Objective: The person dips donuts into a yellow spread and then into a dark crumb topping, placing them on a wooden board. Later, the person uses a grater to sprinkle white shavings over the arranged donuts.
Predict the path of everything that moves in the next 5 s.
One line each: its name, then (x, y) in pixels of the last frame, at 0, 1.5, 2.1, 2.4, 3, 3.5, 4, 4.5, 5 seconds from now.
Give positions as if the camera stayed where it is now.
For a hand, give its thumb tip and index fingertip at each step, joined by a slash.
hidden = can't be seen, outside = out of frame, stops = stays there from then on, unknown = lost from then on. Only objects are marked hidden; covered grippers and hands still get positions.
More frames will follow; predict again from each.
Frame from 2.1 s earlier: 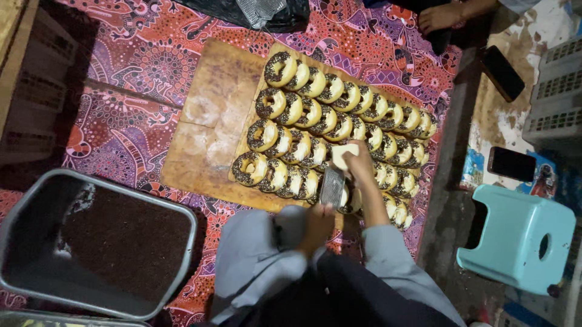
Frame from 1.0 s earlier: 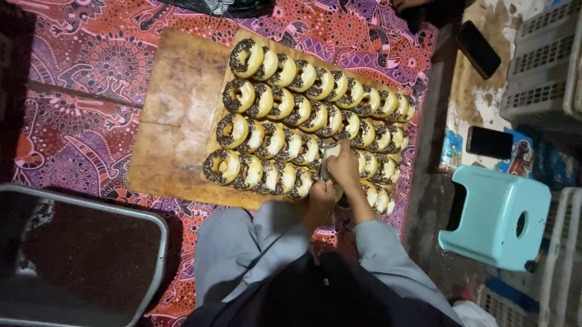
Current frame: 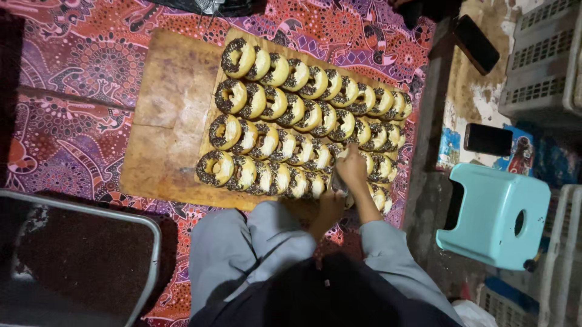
small metal hand grater: (338, 176) (341, 237) (365, 182) (359, 181) (357, 192) (370, 198) (370, 184) (370, 212) (379, 193)
pale yellow cheese block: (344, 154) (399, 258) (388, 181) (379, 170) (374, 164) (406, 182) (392, 168) (393, 172) (420, 189)
left hand: (343, 191)/(340, 197) (334, 253)/(333, 262) (361, 199)/(356, 208) (360, 195)/(352, 203) (358, 209)/(353, 213) (365, 216)/(360, 221) (371, 198)/(365, 203) (365, 229)/(364, 242) (375, 210)/(371, 213)
right hand: (344, 159)/(349, 146) (403, 258)/(411, 251) (388, 177)/(400, 169) (377, 168)/(385, 160) (374, 163)/(379, 156) (412, 177)/(418, 171) (391, 165)/(396, 159) (397, 167)/(403, 161) (422, 185)/(428, 178)

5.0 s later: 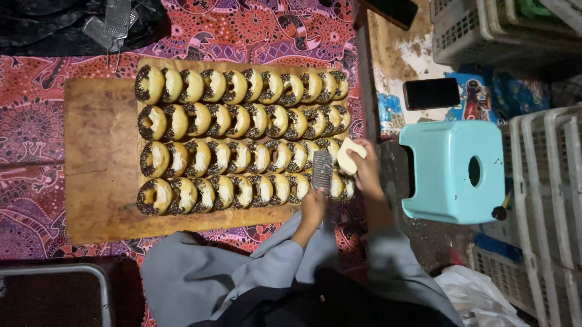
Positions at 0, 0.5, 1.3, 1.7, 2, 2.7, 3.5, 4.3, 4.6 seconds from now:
small metal hand grater: (322, 170) (315, 166) (313, 161) (314, 171) (314, 174) (336, 166) (341, 193) (352, 171) (349, 174)
pale yellow cheese block: (350, 155) (335, 167) (320, 147) (317, 143) (316, 140) (353, 157) (340, 146) (359, 151) (354, 148)
left hand: (322, 188)/(320, 192) (317, 184)/(318, 191) (318, 177)/(316, 185) (321, 187)/(318, 186) (318, 190)/(318, 196) (336, 183)/(333, 191) (342, 211)/(342, 216) (355, 182)/(353, 188) (355, 187)/(351, 194)
right hand: (350, 151)/(355, 142) (332, 166)/(339, 150) (317, 148)/(327, 136) (315, 145)/(321, 133) (315, 143)/(320, 133) (353, 151)/(363, 144) (341, 141)/(348, 134) (361, 146)/(365, 137) (357, 141)/(360, 135)

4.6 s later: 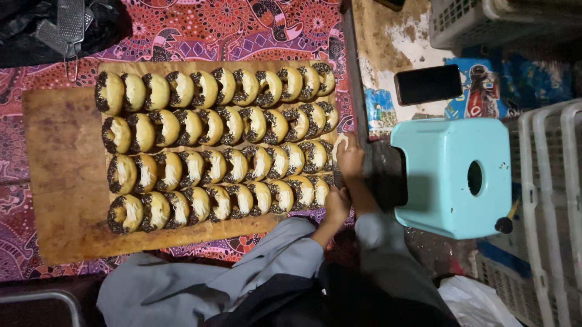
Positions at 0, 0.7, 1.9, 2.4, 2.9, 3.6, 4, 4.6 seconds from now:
small metal hand grater: (338, 173) (338, 203) (340, 166) (344, 210) (361, 242) (172, 218) (110, 174) (121, 133)
pale yellow cheese block: (341, 147) (361, 167) (346, 146) (348, 149) (396, 206) (231, 213) (130, 176) (91, 126)
left hand: (345, 187)/(342, 194) (336, 222)/(332, 228) (344, 182)/(341, 184) (345, 228)/(340, 231) (355, 259)/(351, 254) (177, 238)/(184, 242) (119, 194)/(126, 201) (130, 148)/(140, 157)
right hand: (344, 140)/(347, 132) (369, 162)/(367, 157) (349, 141)/(353, 134) (352, 140)/(357, 133) (412, 204)/(427, 199) (235, 211)/(233, 193) (130, 183)/(131, 158) (91, 124)/(87, 106)

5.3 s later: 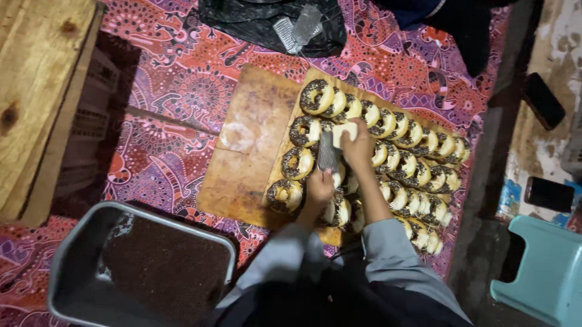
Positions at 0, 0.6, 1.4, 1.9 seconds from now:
small metal hand grater: (328, 151) (341, 180) (356, 175) (362, 162)
pale yellow cheese block: (344, 135) (349, 133) (374, 137) (373, 138)
left hand: (330, 169)/(327, 180) (340, 201)/(339, 207) (354, 194)/(353, 203) (365, 182)/(363, 188)
right hand: (347, 131)/(352, 120) (352, 129)/(355, 120) (376, 132)/(380, 123) (375, 135)/(381, 126)

